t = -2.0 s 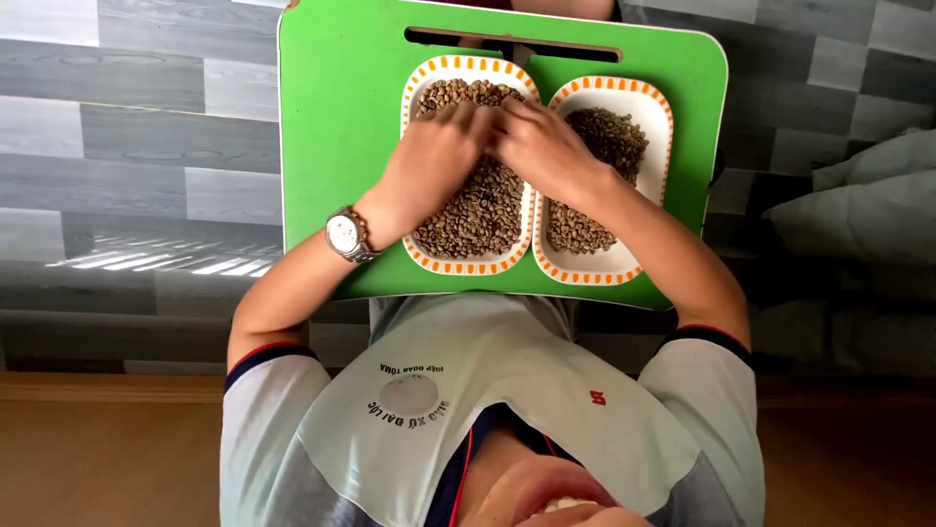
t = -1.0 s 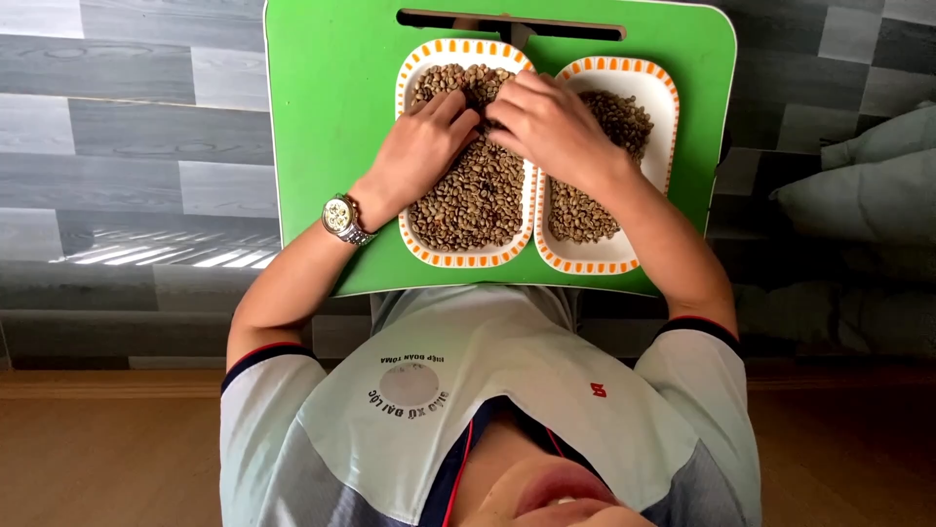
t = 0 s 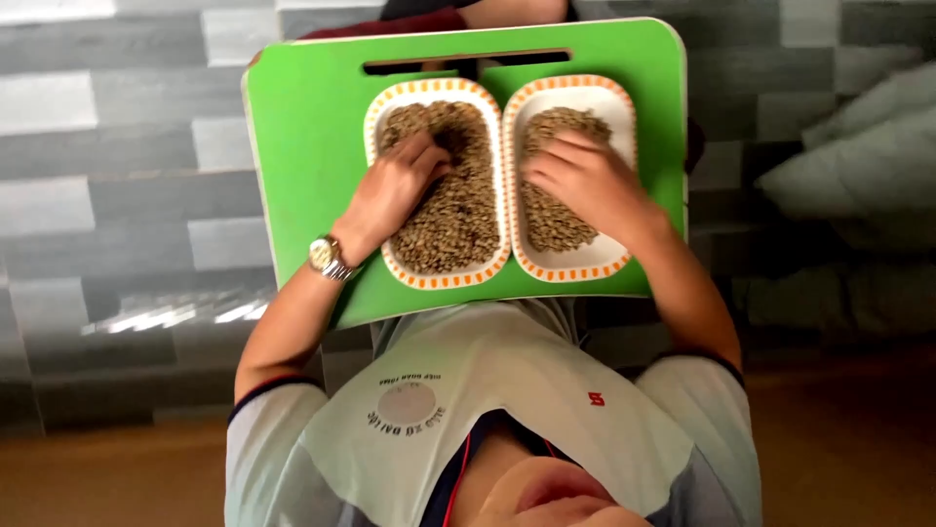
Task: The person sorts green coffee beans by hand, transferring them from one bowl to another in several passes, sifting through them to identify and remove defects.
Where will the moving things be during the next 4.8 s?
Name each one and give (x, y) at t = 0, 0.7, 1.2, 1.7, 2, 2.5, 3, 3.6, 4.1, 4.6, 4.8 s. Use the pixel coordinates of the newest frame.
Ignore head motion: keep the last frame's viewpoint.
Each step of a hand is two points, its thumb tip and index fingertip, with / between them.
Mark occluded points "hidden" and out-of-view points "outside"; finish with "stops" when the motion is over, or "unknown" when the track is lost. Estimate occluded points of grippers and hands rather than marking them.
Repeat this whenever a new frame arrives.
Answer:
pinch of green coffee beans: hidden hidden hidden hidden (451, 152) (510, 182) hidden hidden hidden hidden hidden
left hand: (447, 168)/(440, 164) (446, 173)/(434, 165) (455, 166)/(439, 165) (454, 165)/(441, 165) (454, 171)/(439, 170) (447, 181)/(431, 183) (446, 185)/(429, 194) (450, 183)/(430, 192) (451, 187)/(437, 183) stops
right hand: (526, 169)/(531, 171) (452, 166)/(455, 157) (456, 154)/(457, 149) (462, 155)/(458, 151) (462, 158)/(459, 156) (509, 187)/(518, 176) (445, 187)/(459, 192) (502, 188)/(507, 186) (458, 157)/(442, 146) (458, 161)/(447, 156) (455, 160)/(447, 156)

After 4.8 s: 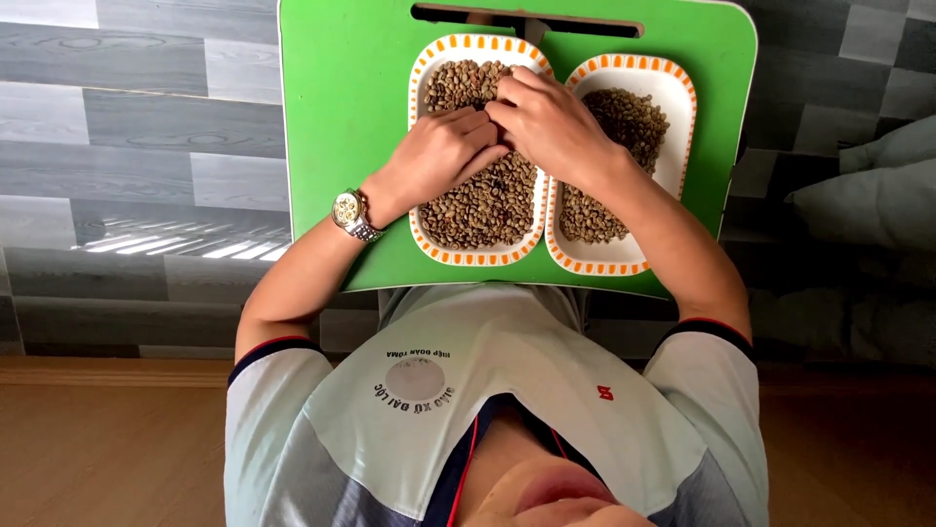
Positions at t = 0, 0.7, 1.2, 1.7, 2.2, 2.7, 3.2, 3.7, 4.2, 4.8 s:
pinch of green coffee beans: (491, 117) (587, 172) hidden hidden hidden hidden hidden hidden hidden hidden
pinch of green coffee beans: hidden hidden hidden hidden (491, 127) (589, 158) (639, 184) hidden hidden hidden
left hand: (501, 146)/(489, 142) (470, 113)/(458, 87) (481, 122)/(469, 116) (483, 127)/(473, 120) (490, 128)/(474, 122) (509, 141)/(486, 139) (620, 205)/(583, 173) (456, 119)/(448, 100) (452, 116)/(448, 122) (457, 129)/(451, 131)
right hand: (508, 120)/(501, 115) (590, 171)/(594, 162) (497, 133)/(504, 117) (497, 128)/(501, 122) (495, 130)/(502, 128) (591, 154)/(596, 154) (634, 190)/(645, 181) (593, 186)/(601, 181) (547, 163)/(554, 156) (489, 118)/(485, 113)

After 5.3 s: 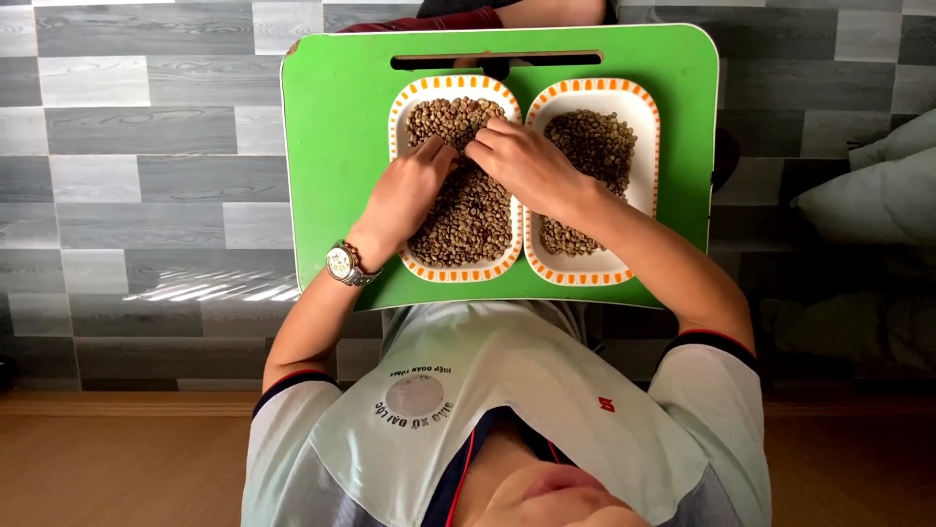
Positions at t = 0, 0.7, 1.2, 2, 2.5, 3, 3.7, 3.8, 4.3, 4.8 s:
pinch of green coffee beans: hidden hidden hidden hidden hidden (467, 127) (484, 131) (510, 136) (596, 172) hidden
left hand: (448, 165)/(444, 166) (539, 185)/(556, 176) (477, 146)/(468, 124) (461, 135)/(454, 130) (460, 140)/(452, 138) (458, 137)/(451, 137) (461, 142)/(455, 137) (461, 141)/(453, 138) (476, 151)/(468, 154) (575, 182)/(574, 187)
right hand: (492, 146)/(482, 151) (592, 189)/(580, 178) (572, 179)/(571, 171) (484, 133)/(477, 122) (481, 134)/(477, 126) (482, 136)/(475, 127) (498, 140)/(491, 131) (516, 148)/(510, 141) (594, 170)/(603, 176) (601, 190)/(609, 181)

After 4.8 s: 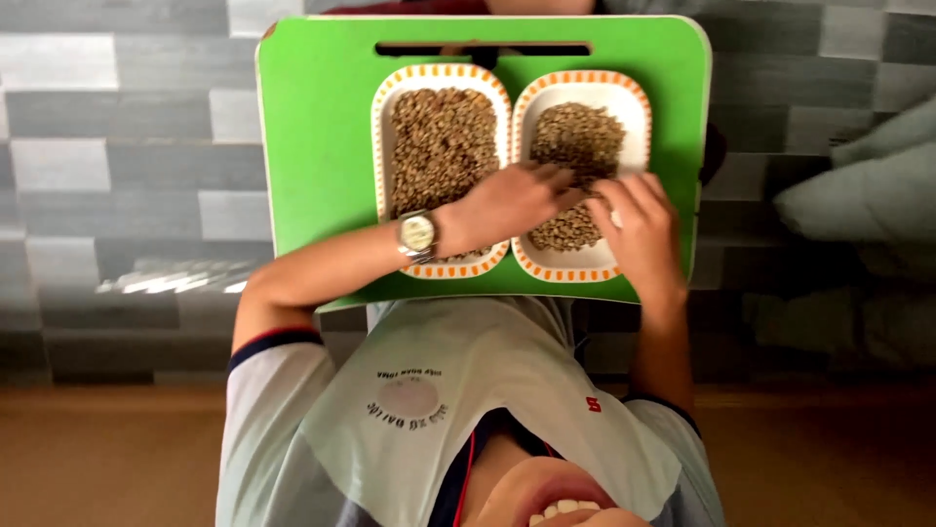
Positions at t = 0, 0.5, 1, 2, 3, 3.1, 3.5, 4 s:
pinch of green coffee beans: hidden hidden hidden hidden hidden (461, 164) (547, 196) hidden
left hand: (562, 190)/(561, 195) (556, 219)/(527, 191) (438, 156)/(425, 137) (437, 159)/(432, 151) (442, 160)/(434, 171) (439, 161)/(436, 169) (439, 167)/(439, 178) (477, 190)/(476, 201)
right hand: (588, 198)/(595, 189) (573, 197)/(579, 190) (475, 162)/(474, 147) (464, 160)/(470, 155) (464, 160)/(476, 162) (466, 164)/(476, 164) (548, 192)/(557, 196) (518, 206)/(531, 204)

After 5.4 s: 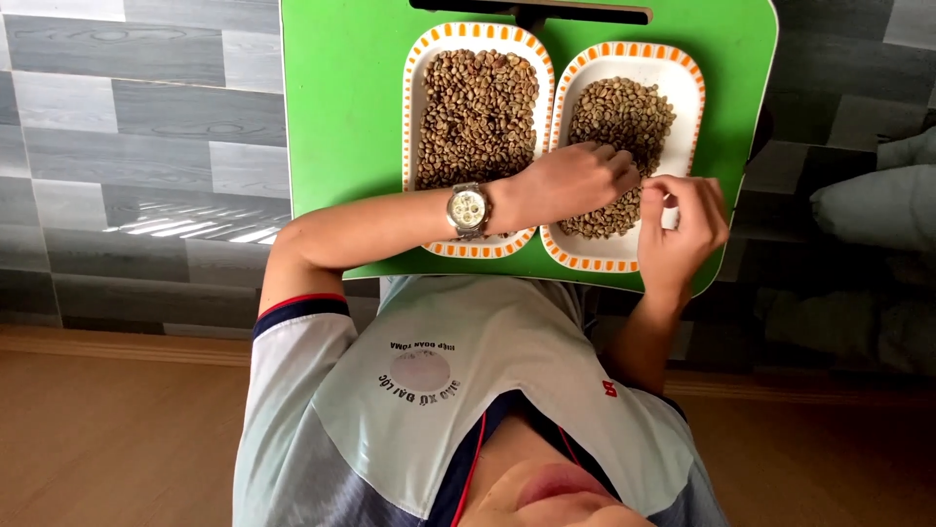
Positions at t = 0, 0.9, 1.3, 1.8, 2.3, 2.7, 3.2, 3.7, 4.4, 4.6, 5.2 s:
pinch of green coffee beans: hidden hidden hidden (487, 189) (588, 170) hidden hidden hidden hidden hidden hidden
left hand: (604, 176)/(610, 175) (479, 123)/(478, 105) (482, 124)/(472, 120) (478, 122)/(466, 122) (486, 122)/(487, 131) (493, 124)/(479, 135) (492, 127)/(475, 139) (490, 122)/(476, 132) (498, 127)/(480, 134) stops
right hand: (644, 179)/(646, 184) (488, 191)/(489, 176) (488, 188)/(485, 181) (489, 192)/(487, 188) (595, 176)/(589, 164) (538, 195)/(541, 181) (483, 205)/(487, 185) (479, 212)/(484, 201) (482, 208)/(493, 209) (484, 206)/(493, 208) (487, 210)/(489, 202)

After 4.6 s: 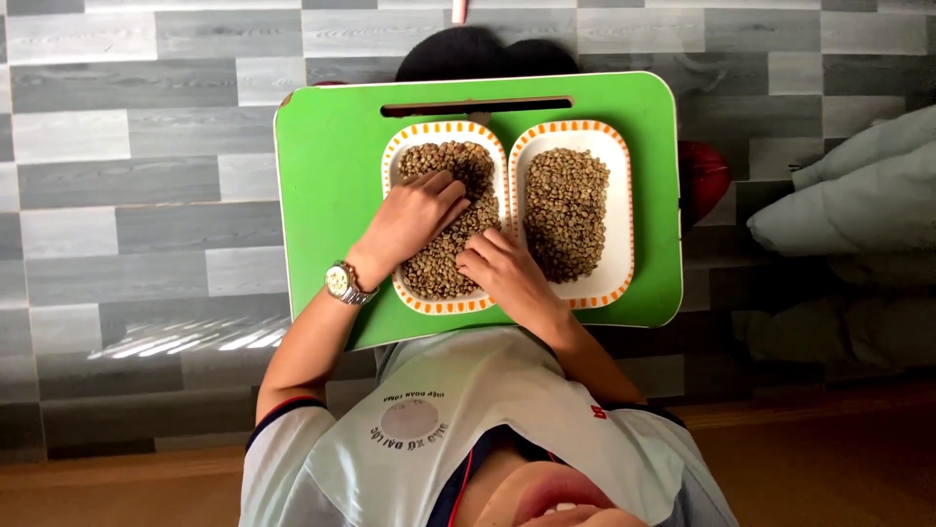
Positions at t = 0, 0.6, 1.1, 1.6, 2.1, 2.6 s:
right hand: (458, 265)/(466, 265) (462, 267)/(462, 260) (437, 278)/(438, 273) (430, 278)/(436, 274) (445, 265)/(445, 262) (443, 274)/(446, 260)

